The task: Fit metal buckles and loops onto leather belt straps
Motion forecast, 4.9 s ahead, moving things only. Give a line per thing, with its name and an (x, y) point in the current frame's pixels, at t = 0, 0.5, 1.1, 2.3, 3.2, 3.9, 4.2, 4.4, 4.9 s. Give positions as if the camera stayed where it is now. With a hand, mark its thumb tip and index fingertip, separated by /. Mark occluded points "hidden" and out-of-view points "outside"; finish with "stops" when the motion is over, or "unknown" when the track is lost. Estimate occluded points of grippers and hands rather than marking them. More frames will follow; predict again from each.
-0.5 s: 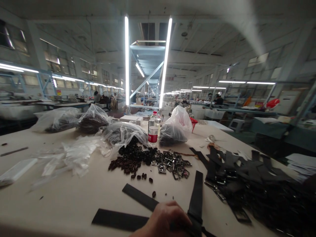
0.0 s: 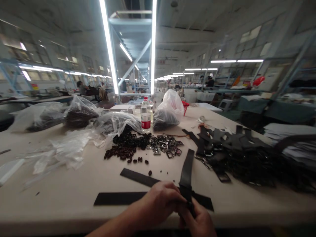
black leather strap: (186, 181) (184, 180) (177, 183) (175, 178) hidden hidden hidden hidden hidden
black leather strap: (136, 198) (136, 198) (136, 198) (136, 198) (136, 198) (154, 203) (163, 214) (164, 218) (166, 223)
left hand: (179, 203)/(187, 202) (175, 185)/(172, 184) (173, 178)/(180, 178) (177, 195)/(180, 186) (136, 181)/(139, 180) (132, 201)/(135, 197) (143, 205)/(148, 188) (158, 210)/(160, 191) (161, 212)/(164, 196)
right hand: (178, 200)/(177, 207) (183, 199)/(177, 204) (178, 202)/(173, 210) (185, 196)/(180, 203) (156, 189)/(159, 181) (171, 207)/(174, 209) (193, 227)/(191, 213) (166, 236)/(169, 209) (167, 233)/(168, 221)

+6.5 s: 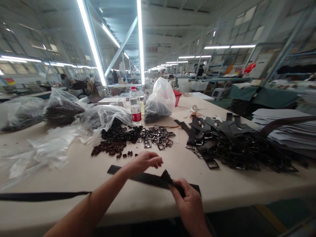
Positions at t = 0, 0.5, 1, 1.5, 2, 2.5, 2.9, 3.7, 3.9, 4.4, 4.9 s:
black leather strap: (172, 182) (168, 181) (168, 180) (169, 181) (169, 180) (169, 180) (169, 180) (151, 188) (152, 191) (156, 191) (163, 191)
square metal buckle: hidden hidden (146, 147) (135, 147) (133, 150) (134, 149) (138, 145) (148, 168) (147, 170) (149, 173) (157, 187)
left hand: (161, 159)/(160, 165) (149, 142)/(150, 144) (144, 151)/(146, 143) (134, 147)/(135, 138) (131, 149)/(133, 147) (133, 148)/(133, 149) (140, 144)/(137, 144) (147, 163)/(143, 162) (146, 165)/(142, 164) (146, 166)/(144, 167) (155, 186)/(149, 186)
right hand: (170, 184)/(172, 189) (170, 183)/(170, 186) (169, 184)/(170, 185) (169, 184)/(170, 184) (168, 184)/(170, 184) (168, 184)/(170, 183) (168, 183)/(169, 183) (151, 193)/(152, 192) (152, 194)/(153, 192) (156, 196)/(157, 193) (157, 192)/(161, 186)

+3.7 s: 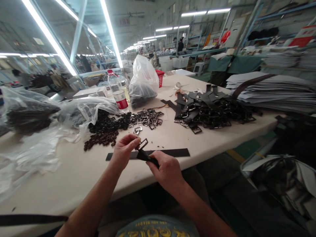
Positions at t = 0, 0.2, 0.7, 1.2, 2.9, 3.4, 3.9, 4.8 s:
black leather strap: (148, 159) (149, 160) (152, 159) (158, 157) (153, 171) (148, 171) (210, 155) (160, 139)
square metal buckle: (143, 144) (141, 146) (144, 148) (153, 156) (151, 156) (152, 163) (153, 177) (160, 156)
left hand: (141, 140)/(137, 141) (140, 142)/(136, 142) (141, 143)/(138, 144) (151, 156)/(146, 158) (147, 170)/(153, 148) (147, 169)/(148, 167) (151, 184)/(154, 183) (164, 158)/(164, 161)
right hand: (149, 163)/(150, 162) (150, 163)/(151, 162) (154, 164)/(154, 162) (154, 160)/(157, 156) (151, 163)/(155, 169) unknown

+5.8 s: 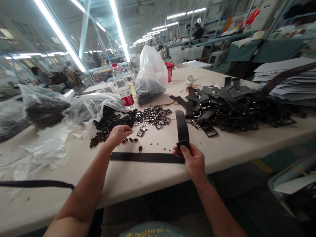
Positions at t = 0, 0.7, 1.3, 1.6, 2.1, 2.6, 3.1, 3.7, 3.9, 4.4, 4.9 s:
black leather strap: (182, 132) (176, 134) (175, 135) (173, 134) (163, 141) (161, 142) (164, 141) (166, 143) (164, 143) (164, 144) (149, 164)
square metal buckle: (183, 145) (178, 147) (176, 147) (171, 148) (162, 156) (165, 158) (166, 155) (168, 161) (167, 160) (164, 164) (165, 184)
small black belt loop: hidden hidden (128, 123) (141, 132) (157, 154) (160, 157) (162, 157) (163, 160) (162, 160) (159, 162) hidden
left hand: (132, 132)/(131, 134) (120, 126)/(121, 126) (128, 126)/(128, 122) (139, 133)/(139, 129) (156, 157)/(154, 148) (159, 160)/(159, 153) (160, 158)/(161, 154) (162, 164)/(166, 165) (163, 163)/(162, 166) (156, 162)/(159, 161) (132, 142)/(147, 135)
right hand: (180, 146)/(179, 147) (175, 148)/(177, 151) (174, 148)/(175, 151) (169, 148)/(171, 152) (161, 158)/(164, 161) (162, 161)/(164, 165) (166, 158)/(165, 161) (164, 160)/(164, 162) (165, 161)/(163, 163) (156, 170)/(162, 164) (163, 184)/(164, 185)

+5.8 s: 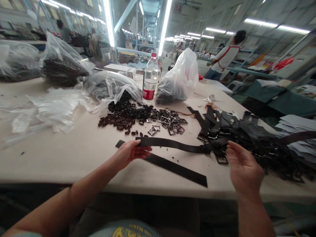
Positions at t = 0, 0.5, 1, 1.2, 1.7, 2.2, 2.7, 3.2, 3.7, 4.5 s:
black leather strap: (178, 145) (183, 149) (184, 152) (185, 153) (189, 154) (187, 153) (184, 155) (185, 155) (186, 155) (183, 155)
square metal buckle: (207, 149) (207, 147) (212, 151) (214, 152) (219, 157) stops
small black belt loop: hidden hidden hidden (142, 122) (148, 139) (144, 138) (143, 135) (147, 137) (149, 136) (150, 139)
left hand: (140, 140)/(148, 145) (141, 141)/(146, 145) (142, 122)/(142, 126) (141, 124)/(142, 125) (145, 141)/(144, 142) (146, 136)/(142, 135) (145, 132)/(141, 133) (148, 139)/(150, 135) (150, 138)/(153, 130) (152, 140)/(152, 137)
right hand: (224, 147)/(227, 142) (146, 148)/(148, 137) (149, 146)/(149, 143) (150, 146)/(149, 144) (157, 140)/(157, 137) (154, 141)/(155, 139) (149, 146)/(151, 143) (153, 143)/(153, 144) (154, 142)/(154, 143) (151, 144)/(152, 140)

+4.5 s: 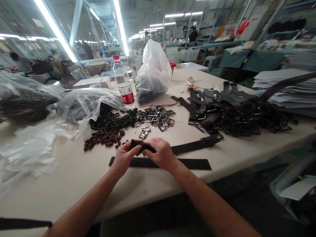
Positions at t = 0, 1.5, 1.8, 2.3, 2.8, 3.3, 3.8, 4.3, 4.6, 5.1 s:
black leather strap: (178, 149) (153, 146) (150, 148) (150, 146) (146, 146) (146, 145) (147, 146) (144, 141) (143, 144) (137, 148)
square metal buckle: (210, 141) (199, 152) (197, 152) (192, 152) (186, 152) (180, 152) (181, 152) (183, 152) (182, 153) (180, 151)
small black belt loop: (140, 145) hidden hidden hidden hidden (123, 139) (124, 139) (128, 138) (137, 143) (146, 147)
left hand: (142, 147)/(142, 143) (134, 143)/(137, 138) (142, 147)/(141, 141) (135, 142)/(136, 137) (142, 145)/(141, 141) (137, 142)/(135, 142) (139, 143)/(137, 142) (123, 139)/(125, 131) (136, 148)/(136, 138) (147, 152)/(145, 144)
right hand: (143, 151)/(143, 145) (144, 152)/(144, 142) (140, 153)/(142, 142) (147, 153)/(148, 143) (143, 154)/(145, 140) (147, 151)/(148, 143) (149, 148)/(149, 145) (153, 146)/(153, 148) (151, 149)/(152, 151) (148, 154)/(148, 145)

